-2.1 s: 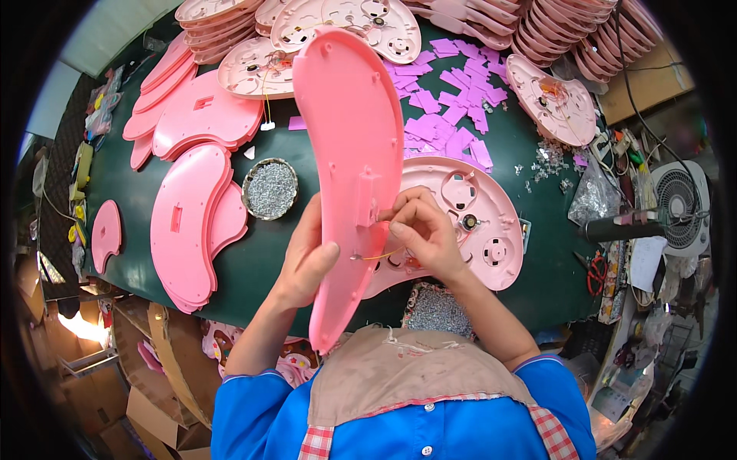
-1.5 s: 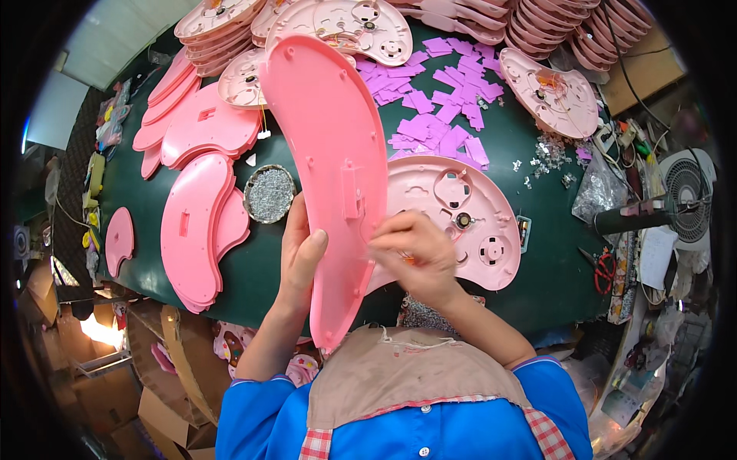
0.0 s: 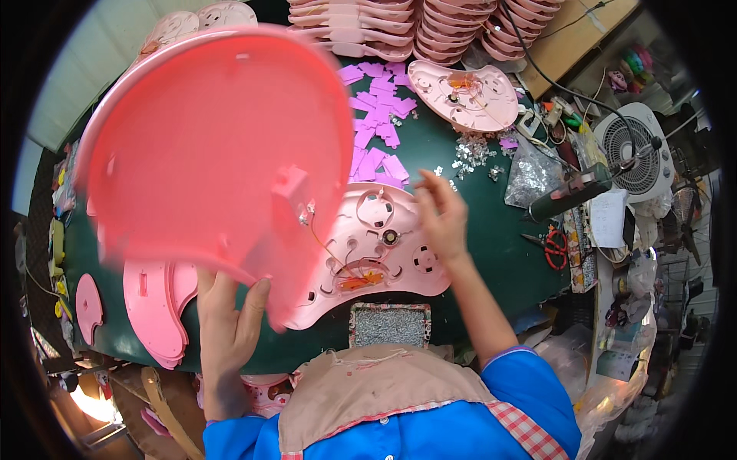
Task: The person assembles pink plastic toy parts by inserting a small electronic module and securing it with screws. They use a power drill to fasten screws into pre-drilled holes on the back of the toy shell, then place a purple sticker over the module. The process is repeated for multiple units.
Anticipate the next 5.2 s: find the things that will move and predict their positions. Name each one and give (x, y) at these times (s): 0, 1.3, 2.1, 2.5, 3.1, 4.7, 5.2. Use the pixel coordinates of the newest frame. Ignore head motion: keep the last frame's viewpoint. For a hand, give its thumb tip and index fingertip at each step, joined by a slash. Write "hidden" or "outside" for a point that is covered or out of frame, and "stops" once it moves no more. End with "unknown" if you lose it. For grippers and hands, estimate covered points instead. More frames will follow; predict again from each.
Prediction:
pink plastic back cover: (219, 161) (279, 215) (299, 218) (341, 200) (328, 199) (351, 242) (353, 246)
small battery module: (445, 236) (445, 236) (453, 261) (456, 269) (344, 181) hidden hidden
left hand: (257, 279)/(252, 245) (259, 236)/(274, 228) (320, 264)/(334, 241) (329, 220)/(343, 215) (327, 280)/(339, 287) (285, 200)/(273, 212) (336, 279)/(298, 231)
right hand: (411, 197)/(413, 175) (437, 162)/(439, 162) (378, 255)/(355, 236) (452, 271)/(468, 255) (347, 193)/(337, 183) (382, 168)/(398, 174) (416, 168)/(415, 155)

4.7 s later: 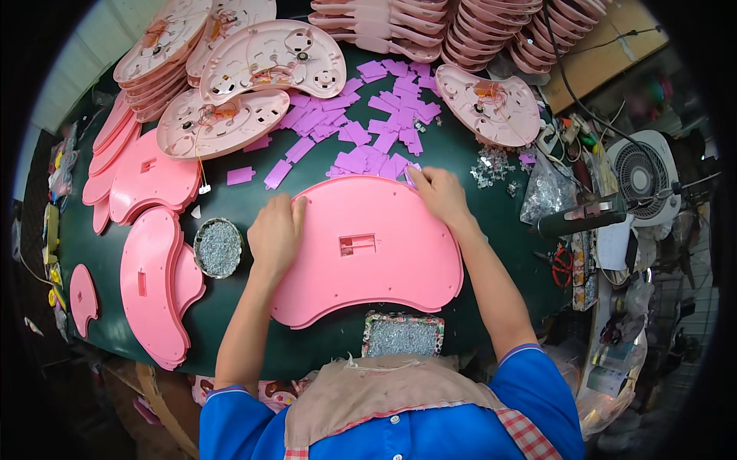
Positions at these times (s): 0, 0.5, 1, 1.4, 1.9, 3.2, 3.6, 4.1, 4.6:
dark electric screwdriver: (582, 216) (582, 216) (582, 216) (582, 216) (568, 193) (511, 329) (478, 255) (507, 294) (505, 311)
purple rectangular battery lid: hidden (437, 179) (375, 248) stops
left hand: (302, 201)/(288, 211) (353, 289)/(315, 235) (351, 286)/(322, 233) (366, 297)/(365, 254) (390, 346)/(385, 343) (392, 313)/(390, 306) (386, 288)/(386, 281) (376, 288)/(376, 281) (369, 296)/(370, 289)
right hand: (406, 174)/(420, 180) (444, 179)/(443, 165) (384, 248)/(388, 236) (386, 284)/(397, 246) (543, 207)/(558, 184) (429, 311)/(473, 273) (408, 249)/(436, 218) (447, 304)/(490, 242) (449, 328)/(494, 256)

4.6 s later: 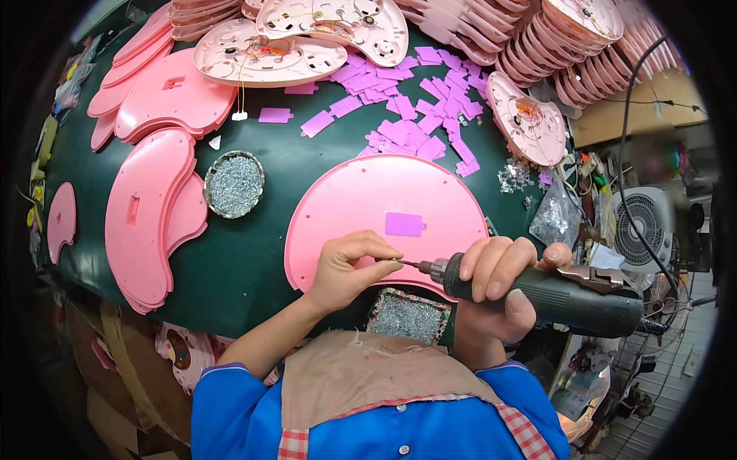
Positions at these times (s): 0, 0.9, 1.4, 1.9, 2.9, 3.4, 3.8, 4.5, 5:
dark electric screwdriver: (547, 293) (408, 156) (407, 207) (353, 265) (268, 286) (295, 321) (391, 261) (506, 337) (516, 332)
left hand: (394, 266)/(399, 259) (362, 236)/(344, 239) (350, 245)/(344, 236) (346, 263)/(340, 256) (321, 263)/(305, 244) (249, 179)/(241, 183) (234, 178)/(230, 178) (364, 281)/(359, 270) (368, 290)/(364, 275)
right hand: (509, 298)/(552, 241) (370, 168)/(397, 136) (410, 250)/(456, 179) (383, 271)/(420, 203) (334, 270)/(351, 215) (304, 299)/(303, 296) (381, 253)/(406, 207) (456, 323)/(495, 260) (465, 315)/(500, 252)

